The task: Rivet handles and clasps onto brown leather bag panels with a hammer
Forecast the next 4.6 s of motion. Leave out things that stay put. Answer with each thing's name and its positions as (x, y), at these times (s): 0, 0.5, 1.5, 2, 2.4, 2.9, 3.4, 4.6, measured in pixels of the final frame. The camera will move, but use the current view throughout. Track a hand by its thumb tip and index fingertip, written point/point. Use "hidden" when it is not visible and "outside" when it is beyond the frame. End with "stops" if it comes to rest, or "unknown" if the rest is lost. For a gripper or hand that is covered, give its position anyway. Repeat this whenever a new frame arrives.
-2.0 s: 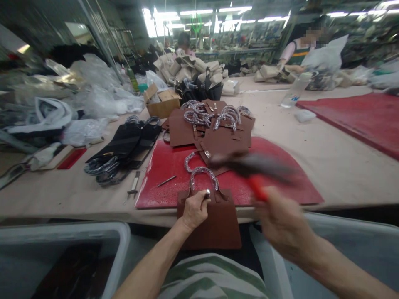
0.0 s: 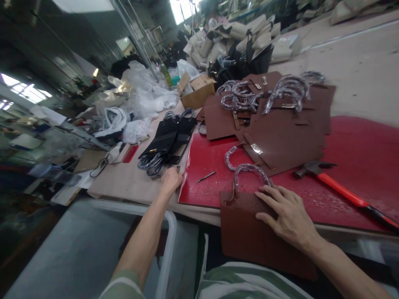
claw hammer with orange and black handle: (352, 198) (352, 198) (352, 198) (352, 198) (344, 201) (352, 215) (310, 233) (345, 208)
thin round metal punch: (206, 177) (209, 176) (251, 197) (255, 201) (259, 206) (259, 206) (256, 208) (209, 188)
left hand: (182, 172)/(179, 175) (207, 177)/(206, 178) (250, 198)/(251, 198) (254, 203)/(258, 204) (257, 205)/(261, 205) (256, 206)/(260, 206) (256, 206)/(260, 207) (210, 185)/(208, 186)
right hand: (259, 210)/(257, 193) (258, 216)/(256, 195) (257, 218)/(258, 195) (262, 214)/(261, 196) (354, 213)/(361, 217) (347, 233)/(356, 246) (324, 240)/(335, 250) (259, 221)/(260, 195)

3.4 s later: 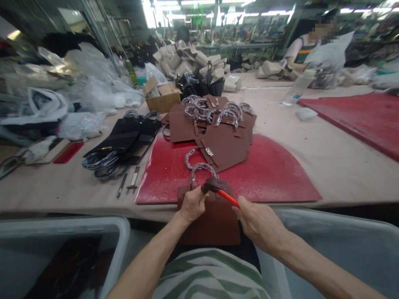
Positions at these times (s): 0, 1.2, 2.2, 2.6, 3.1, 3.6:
claw hammer with orange and black handle: (233, 202) (253, 187) stops
thin round metal punch: (204, 192) (163, 182) (129, 183) (126, 187) stops
left hand: (205, 192)/(207, 193) (169, 179)/(167, 181) (126, 186)/(126, 185) (184, 201)/(183, 198) (173, 206)/(175, 209) (120, 188)/(121, 189)
right hand: (239, 204)/(244, 209) (207, 205)/(209, 185) (207, 205)/(209, 184) (207, 206)/(209, 185) (207, 203)/(209, 184) (206, 200)/(209, 183)

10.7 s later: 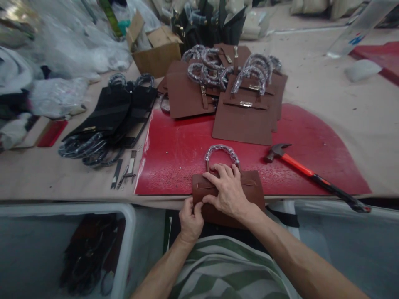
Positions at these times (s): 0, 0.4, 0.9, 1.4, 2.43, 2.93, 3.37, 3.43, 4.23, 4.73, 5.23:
T-shaped metal punch: (131, 165) (131, 165) (131, 165) (131, 165) (123, 163) (118, 161) (135, 173) (139, 174) (174, 185) (183, 190) (183, 195)
left hand: (198, 201)/(198, 200) (198, 200)/(199, 201) (198, 200)/(200, 205) (117, 172)/(120, 173) (131, 159)/(128, 158) (121, 163)/(120, 164) (142, 173)/(141, 168) (147, 175)/(145, 168) (187, 187)/(187, 183) (196, 190)/(196, 185) (196, 191)/(197, 188)
right hand: (204, 196)/(204, 174) (204, 194)/(204, 173) (207, 190)/(204, 173) (207, 187)/(205, 171) unknown

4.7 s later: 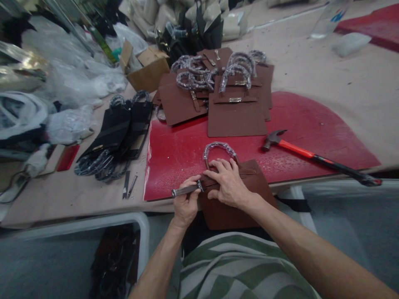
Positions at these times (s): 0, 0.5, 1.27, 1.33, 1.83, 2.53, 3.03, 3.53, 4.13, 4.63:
claw hammer with orange and black handle: (312, 156) (312, 156) (312, 156) (312, 156) (314, 157) (309, 161) hidden (269, 169) (285, 157) (285, 157)
T-shaped metal punch: (186, 190) (186, 195) (193, 184) (195, 182) (196, 180) (203, 174) (202, 174) (203, 177) (196, 178) (193, 181)
left hand: (198, 188)/(197, 184) (198, 190)/(198, 186) (201, 184)/(204, 179) (202, 184)/(205, 179) (201, 184)/(204, 178) (205, 184)/(208, 180) (204, 184)/(208, 182) (204, 184)/(207, 182) (203, 183)/(205, 179) (202, 184)/(204, 180)
right hand: (208, 195)/(204, 173) (208, 194)/(204, 173) (209, 194)/(204, 173) (209, 194)/(204, 174) (291, 152)/(296, 146) (293, 162)/(298, 174) (330, 166)/(321, 181) (264, 172)/(270, 183) (241, 193)/(243, 165) (246, 193)/(247, 166)

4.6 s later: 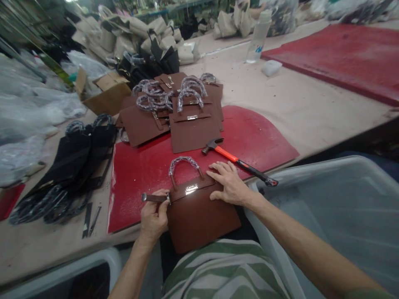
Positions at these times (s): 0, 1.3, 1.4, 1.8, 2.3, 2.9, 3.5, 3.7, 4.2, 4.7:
brown leather panel with handle and clasp: (202, 213) (200, 209) (200, 209) (198, 211) (194, 204) stops
T-shaped metal punch: (156, 199) (191, 176) (189, 175) (179, 177) (183, 186) (193, 193) (198, 201) (197, 203) (198, 195) (200, 184)
left hand: (165, 199)/(167, 195) (201, 179)/(202, 176) (198, 178)/(199, 174) (189, 181)/(190, 179) (195, 187)/(196, 183) (203, 190)/(204, 185) (206, 193)/(207, 189) (205, 194)/(206, 190) (205, 190)/(209, 188) (207, 186)/(208, 181)

